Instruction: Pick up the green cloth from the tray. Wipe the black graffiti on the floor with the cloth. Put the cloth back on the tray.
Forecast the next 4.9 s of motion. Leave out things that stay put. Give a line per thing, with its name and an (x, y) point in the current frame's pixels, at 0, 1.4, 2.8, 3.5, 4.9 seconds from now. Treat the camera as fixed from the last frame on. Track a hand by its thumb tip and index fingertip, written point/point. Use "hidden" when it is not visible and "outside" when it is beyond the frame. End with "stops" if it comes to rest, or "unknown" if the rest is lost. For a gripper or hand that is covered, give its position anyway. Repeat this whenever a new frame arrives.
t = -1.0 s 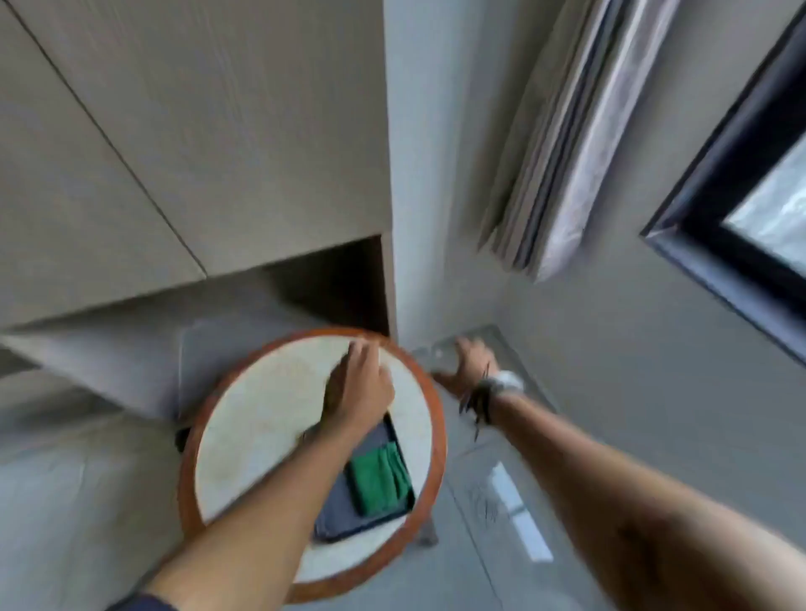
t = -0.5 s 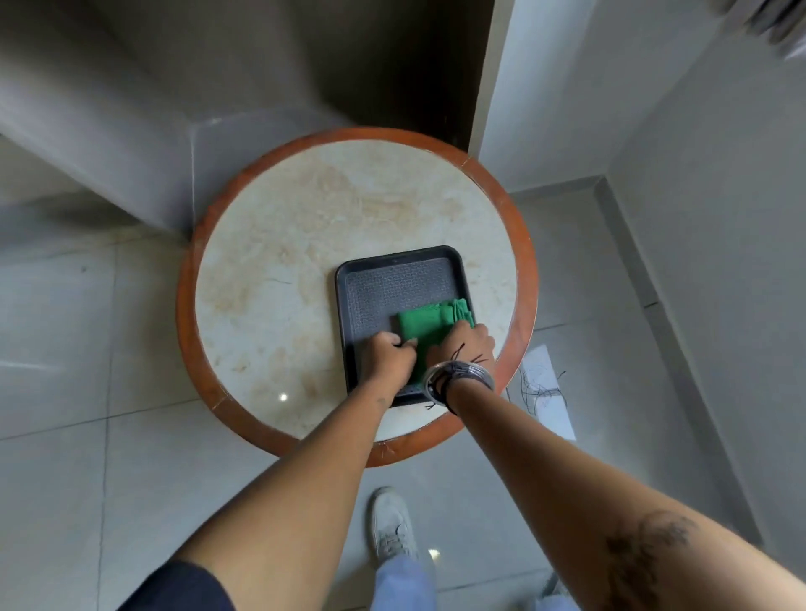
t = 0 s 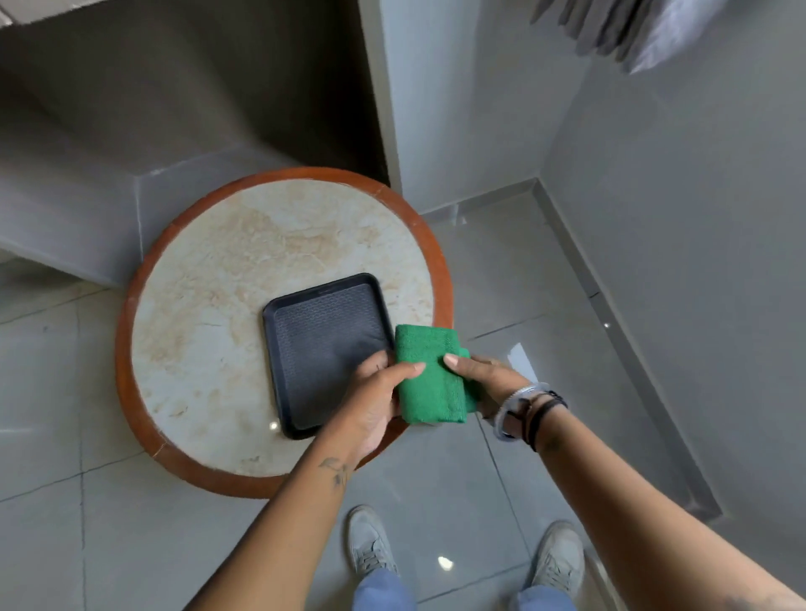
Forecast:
folded green cloth: (432, 374) (507, 446) (506, 421) (511, 444) (522, 455)
left hand: (425, 368)/(428, 359) (478, 451)/(458, 387) (478, 450)/(461, 386) (476, 450)/(461, 386) (497, 469)/(478, 450)
right hand: (440, 361)/(441, 358) (509, 469)/(506, 439) (510, 449)/(500, 421) (521, 473)/(510, 445) (528, 457)/(522, 453)

